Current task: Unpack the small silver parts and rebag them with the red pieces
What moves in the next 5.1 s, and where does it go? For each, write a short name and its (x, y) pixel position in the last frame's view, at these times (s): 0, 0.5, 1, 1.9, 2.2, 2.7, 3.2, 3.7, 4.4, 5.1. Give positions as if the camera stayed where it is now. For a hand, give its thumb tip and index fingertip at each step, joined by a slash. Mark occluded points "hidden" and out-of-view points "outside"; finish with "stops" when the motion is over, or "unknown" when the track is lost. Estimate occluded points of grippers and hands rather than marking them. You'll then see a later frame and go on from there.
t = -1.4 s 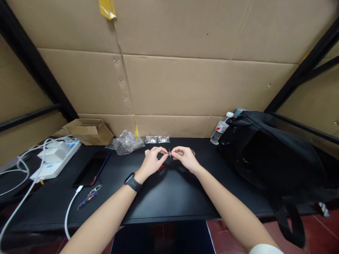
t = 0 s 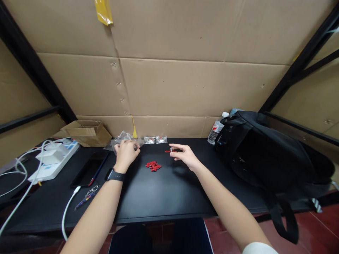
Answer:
pair of silver discs with red pieces: (171, 150) (181, 149) (178, 158) (173, 158) (172, 158) (169, 158) (168, 153) (170, 153) (169, 154) (168, 155)
left hand: (138, 149)/(139, 149) (169, 164)/(172, 163) (167, 168)/(172, 163) (166, 172)/(173, 166) (166, 172)/(173, 166) (166, 172)/(172, 164) (164, 172)/(172, 169) (164, 160)/(166, 159) (162, 154)/(162, 151) (163, 159)/(165, 155)
right hand: (171, 154)/(170, 145) (179, 153)/(177, 143) (178, 165)/(177, 161) (173, 165)/(173, 159) (173, 163)/(174, 161) (174, 161)/(171, 160) (171, 154)/(172, 151) (177, 159)/(174, 153) (176, 156)/(174, 151) (172, 157)/(171, 156)

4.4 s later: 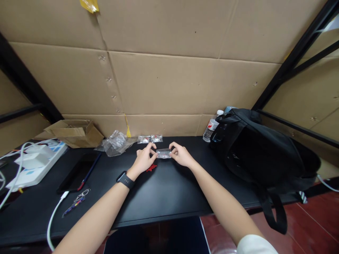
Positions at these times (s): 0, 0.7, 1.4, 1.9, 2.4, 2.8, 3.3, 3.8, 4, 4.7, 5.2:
small clear plastic bag: (164, 153) (162, 155) (162, 151) (168, 142) (169, 139) stops
pair of silver discs with red pieces: (164, 153) (163, 155) (163, 151) (169, 142) (169, 139) stops
round silver disc: hidden hidden hidden hidden hidden (182, 151) (168, 148) (158, 152) (157, 152) (161, 152) (162, 158)
small red piece: hidden hidden hidden hidden hidden hidden (155, 151) (156, 151) (157, 151) (160, 152) (162, 155)
left hand: (157, 154)/(157, 150) (158, 158)/(161, 155) (153, 152)/(154, 152) (146, 151)/(148, 152) (151, 162)/(150, 162) (152, 161)/(152, 163) (154, 152)/(156, 152) (156, 151)/(157, 153) (157, 152)/(158, 154) (158, 153)/(159, 154) (161, 159)/(162, 154)
right hand: (171, 155)/(169, 150) (168, 156)/(166, 156) (166, 157)/(164, 154) (168, 148)/(170, 144) (176, 152)/(175, 145) (183, 156)/(181, 149) (169, 155)/(166, 145) (159, 159)/(160, 146) (158, 160)/(159, 148) (161, 153)/(161, 155) (163, 154)/(163, 156)

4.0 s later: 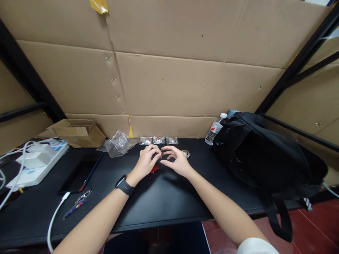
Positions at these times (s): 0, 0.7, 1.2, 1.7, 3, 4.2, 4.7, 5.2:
round silver disc: (161, 155) (164, 154) (165, 160) (173, 168) stops
round silver disc: hidden hidden hidden (182, 154) (169, 151) (163, 154) (164, 155) (166, 163)
small red piece: (160, 153) (163, 154) (165, 157) (175, 165) (175, 165) hidden hidden hidden
small red piece: hidden hidden hidden hidden (161, 153) (161, 155) (163, 155) (165, 160)
left hand: (160, 154)/(161, 156) (162, 155)/(162, 156) (164, 161)/(165, 156) (152, 163)/(152, 162) (159, 155)/(160, 154) (160, 155)/(161, 154) (161, 155)/(163, 152) (164, 161)/(166, 159)
right hand: (162, 162)/(163, 149) (165, 156)/(164, 157) (167, 157)/(166, 158) (179, 158)/(178, 158) (171, 157)/(169, 148) (164, 158)/(165, 156) (166, 158)/(166, 159) (166, 159)/(166, 160)

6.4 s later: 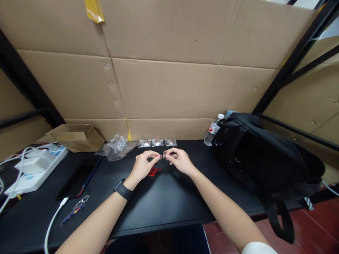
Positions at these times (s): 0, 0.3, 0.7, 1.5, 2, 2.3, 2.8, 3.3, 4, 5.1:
small clear plastic bag: hidden hidden hidden (164, 156) (165, 153) (164, 153) (164, 156) (164, 156) (164, 155) (167, 162)
round silver disc: (165, 155) (164, 158) (164, 158) (177, 145) (178, 145) (176, 147) (175, 161) (172, 163) (169, 163) (167, 157)
round silver disc: (162, 155) (162, 158) (163, 158) (176, 145) (176, 145) (175, 147) (174, 162) (171, 164) (168, 164) (167, 157)
small red piece: (167, 155) (166, 157) hidden hidden hidden hidden (176, 158) (175, 161) (171, 161) hidden
small red piece: (160, 157) (160, 157) (159, 158) (173, 144) (174, 144) (172, 148) hidden hidden hidden hidden
left hand: (160, 157)/(160, 157) (160, 158)/(160, 158) (160, 164)/(161, 159) (163, 161)/(167, 148) (162, 162)/(164, 161) (164, 165)/(165, 166) (166, 170)/(169, 168) (166, 172)/(170, 169) (166, 173)/(170, 170) (156, 166)/(165, 161)
right hand: (166, 156)/(167, 157) (164, 158)/(165, 153) (163, 164)/(163, 152) (175, 148)/(176, 140) (176, 148)/(177, 140) (174, 153)/(174, 144) (175, 168)/(174, 162) (174, 168)/(172, 163) (172, 168)/(170, 166) (172, 158)/(171, 157)

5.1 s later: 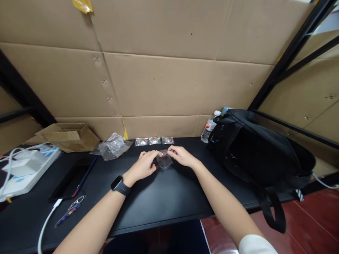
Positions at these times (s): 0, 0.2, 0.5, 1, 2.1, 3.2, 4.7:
small clear plastic bag: (164, 160) (165, 159) (162, 153) (162, 158) (161, 151) (180, 139) (181, 139)
round silver disc: (164, 155) (164, 154) (163, 151) (162, 158) (161, 151) (180, 139) (181, 139)
round silver disc: (164, 155) (164, 154) (163, 151) (162, 158) (161, 151) (180, 139) (181, 139)
round silver disc: hidden hidden hidden hidden hidden (180, 153) (158, 155)
left hand: (153, 165)/(162, 159) (158, 161)/(158, 161) (155, 156)/(155, 155) (156, 158)/(161, 154) (155, 154)/(157, 154) (146, 156)/(148, 157) (157, 156)/(159, 156)
right hand: (169, 155)/(168, 155) (170, 161)/(169, 158) (168, 156)/(169, 157) (169, 157)/(165, 156) (164, 155)/(164, 151) (184, 146)/(180, 142) (157, 164)/(158, 150)

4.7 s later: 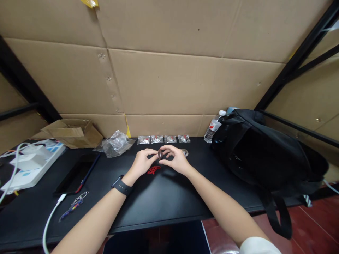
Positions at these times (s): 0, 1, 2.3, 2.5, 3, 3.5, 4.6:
round silver disc: (160, 155) (160, 155) (165, 159) (167, 162) (167, 162) (167, 162) hidden
round silver disc: (185, 152) (185, 152) (185, 152) (184, 153) (183, 153) (168, 151) (160, 154)
small red piece: (158, 155) (159, 155) (167, 157) (168, 159) (168, 159) (168, 159) hidden
left hand: (159, 155)/(162, 155) (158, 155)/(159, 156) (160, 164)/(158, 161) (158, 167)/(158, 166) (157, 158)/(158, 158) (158, 155)/(158, 153) (158, 155)/(159, 154)
right hand: (160, 163)/(161, 149) (164, 155)/(162, 155) (168, 157)/(169, 159) (175, 154)/(174, 151) (184, 157)/(181, 152) (169, 157)/(167, 147) (159, 161)/(163, 154)

